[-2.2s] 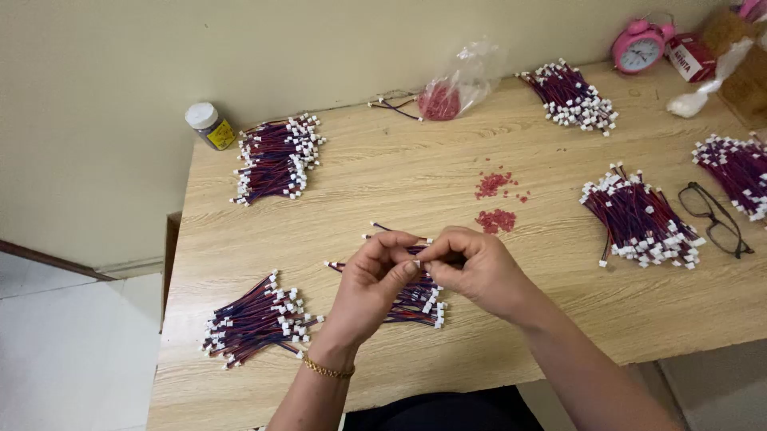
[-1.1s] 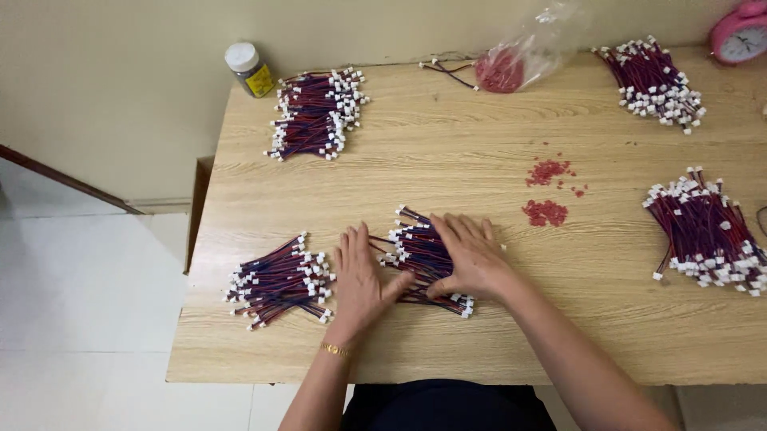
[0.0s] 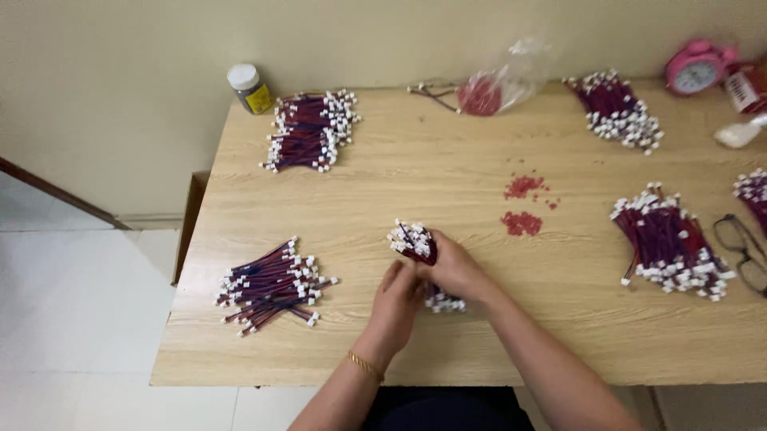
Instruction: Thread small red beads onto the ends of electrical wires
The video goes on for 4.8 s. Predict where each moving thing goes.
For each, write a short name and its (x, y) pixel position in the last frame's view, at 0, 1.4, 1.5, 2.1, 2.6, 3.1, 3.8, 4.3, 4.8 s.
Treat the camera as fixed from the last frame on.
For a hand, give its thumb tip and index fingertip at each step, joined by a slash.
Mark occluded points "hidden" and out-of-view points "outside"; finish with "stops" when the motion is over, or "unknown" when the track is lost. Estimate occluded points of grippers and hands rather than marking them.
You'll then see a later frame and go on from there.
bundle of red and blue wires with white connectors: (425, 263) (429, 259) (430, 267) (448, 254) (431, 259) (389, 260) (362, 271) (362, 282) (383, 283)
small batch of red beads: (523, 206) (523, 206) (523, 206) (523, 206) (523, 206) (523, 206) (523, 206) (523, 206) (530, 180)
single wire with white connectors: hidden hidden hidden hidden hidden (431, 260) (448, 242) hidden hidden
left hand: (418, 264)/(405, 262) (420, 246)/(403, 183) (438, 255)/(435, 176) (438, 296)/(401, 216) (444, 303)/(406, 217) (412, 261)/(407, 245) (379, 256)/(370, 242) (369, 258)/(365, 257) (390, 262)/(387, 257)
right hand: (416, 271)/(417, 234) (408, 270)/(414, 225) (410, 272)/(420, 226) (424, 257)/(455, 201) (410, 277)/(445, 212) (408, 280)/(422, 215) (456, 249)/(452, 243) (430, 269)/(428, 254) (502, 199)/(517, 174)

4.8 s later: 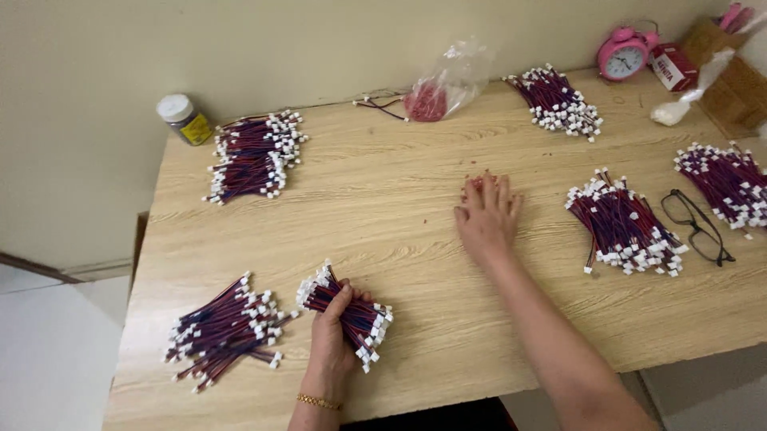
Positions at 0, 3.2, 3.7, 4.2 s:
small batch of red beads: (482, 183) (479, 109) stops
right hand: (456, 207)/(468, 179) (497, 98)/(494, 101) (445, 104)/(468, 96) (425, 86)/(426, 91)

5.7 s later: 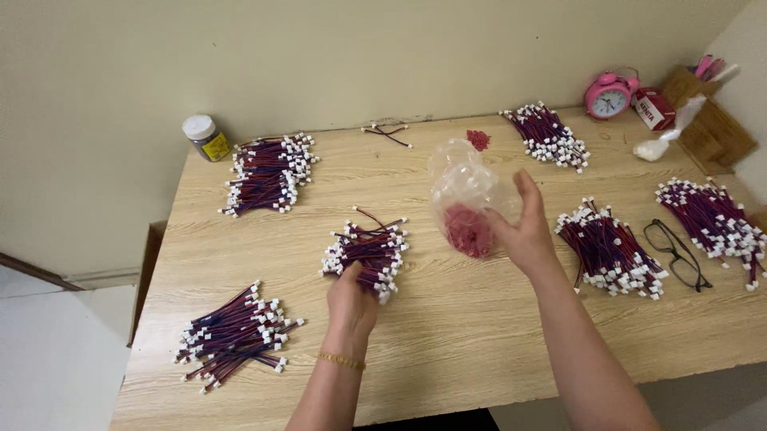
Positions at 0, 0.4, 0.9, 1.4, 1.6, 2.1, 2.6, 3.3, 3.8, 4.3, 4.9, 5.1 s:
clear plastic bag of red beads: (470, 201) (461, 206) (460, 257) (475, 265) (484, 255) (468, 260) (480, 261) (490, 249) (483, 251) (478, 237) (481, 220) (477, 209)
left hand: (362, 261)/(360, 257) (433, 232)/(392, 185) (450, 233)/(446, 225) (442, 240)/(449, 233) (454, 224)/(459, 227) (433, 228)/(432, 225) (419, 230)/(423, 238) (482, 256)/(443, 217) (444, 226)/(441, 238) (438, 224)/(435, 233) (432, 213)/(430, 218) (429, 200)/(426, 202)
right hand: (482, 216)/(524, 173) (468, 251)/(467, 245) (457, 305)/(451, 308) (506, 315)/(490, 314) (522, 301)/(510, 292) (505, 268)/(511, 251) (534, 250)/(536, 237) (523, 222)/(529, 210) (503, 261)/(494, 249) (478, 268)/(477, 254) (443, 243)/(451, 224) (441, 229)/(449, 213)

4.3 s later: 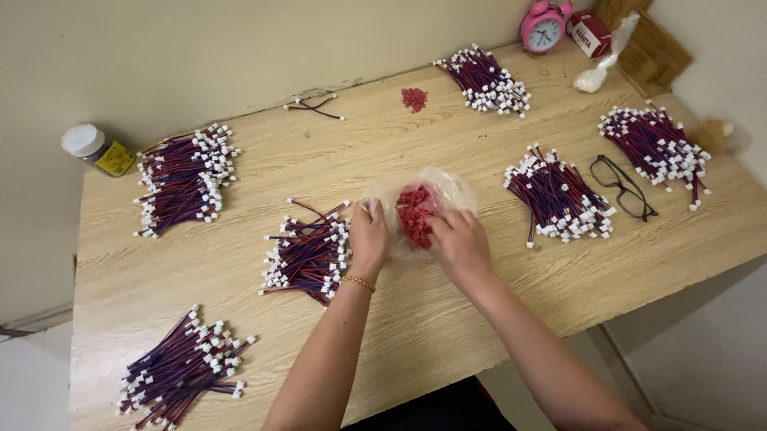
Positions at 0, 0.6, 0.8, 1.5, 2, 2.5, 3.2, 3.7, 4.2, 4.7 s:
clear plastic bag of red beads: (424, 211) (425, 192) (419, 181) (406, 183) (406, 158) (406, 154) (404, 166) (410, 158) (411, 149) (403, 146)
left hand: (380, 203)/(381, 212) (372, 194)/(372, 197) (366, 179)/(364, 181) (384, 174)/(376, 184) (380, 155)/(383, 148) (383, 151)/(381, 139) (392, 178)/(392, 178) (407, 168)/(400, 161) (391, 164)/(391, 158) (383, 150)/(381, 138)
right hand: (431, 240)/(428, 226) (392, 220)/(397, 198) (387, 206)/(393, 187) (418, 164)/(427, 168) (433, 147)/(439, 140) (440, 141)/(447, 138) (419, 162)/(427, 161) (440, 142)/(437, 145) (440, 141)/(440, 140) (415, 159)/(427, 143)

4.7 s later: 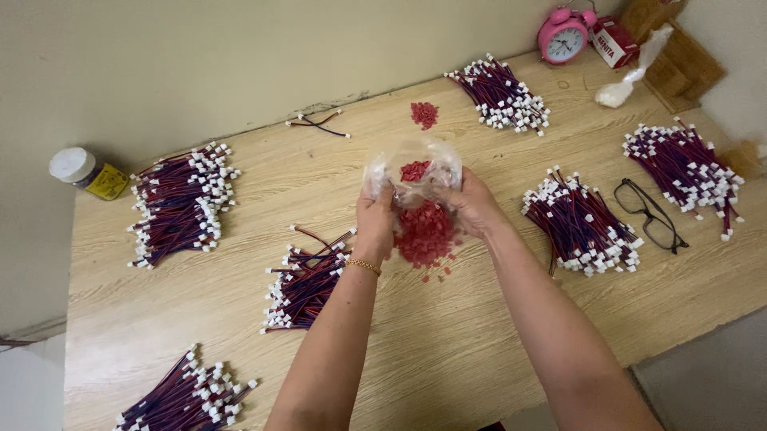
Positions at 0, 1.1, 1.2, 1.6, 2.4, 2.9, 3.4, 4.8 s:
clear plastic bag of red beads: (413, 175) (421, 168) (421, 168) (420, 159) (418, 178) (417, 176) (397, 197) (372, 108)
left hand: (392, 180)/(390, 165) (385, 182)/(387, 180) (382, 183)/(384, 180) (375, 171)/(384, 168) (367, 189)/(365, 193) (357, 166)/(351, 181) (373, 163)/(379, 155) (298, 348)/(278, 332)
right hand: (427, 189)/(440, 171) (461, 159)/(473, 145) (462, 158)/(472, 146) (467, 147)/(479, 129) (474, 171)/(477, 161) (457, 148)/(457, 141) (383, 185)/(375, 157) (285, 304)/(300, 261)

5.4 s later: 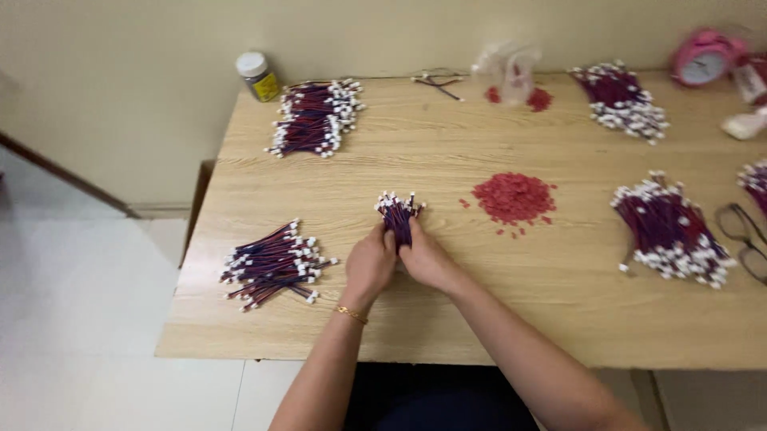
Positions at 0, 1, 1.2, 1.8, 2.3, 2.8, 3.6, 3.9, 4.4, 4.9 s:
bundle of red and blue wires with white connectors: (399, 225) (438, 247) (437, 258) stops
single wire with white connectors: hidden hidden hidden hidden hidden hidden (439, 227) (442, 230) (442, 204) (418, 212)
left hand: (393, 233)/(389, 228) (432, 264)/(428, 222) (387, 232)/(385, 215) (410, 235)/(409, 232) (419, 260)/(415, 247) (411, 263)/(406, 248) (418, 220)/(415, 218) (420, 237)/(419, 233) (414, 207)/(417, 202) (415, 210)/(413, 205)
right hand: (403, 247)/(413, 218) (460, 200)/(464, 196) (460, 197)/(464, 198) (459, 212)/(461, 201) (463, 210)/(464, 205) (456, 231)/(460, 220) (464, 228)/(469, 217) (467, 226)/(473, 216) (455, 216)/(463, 202) (416, 213)/(417, 206)

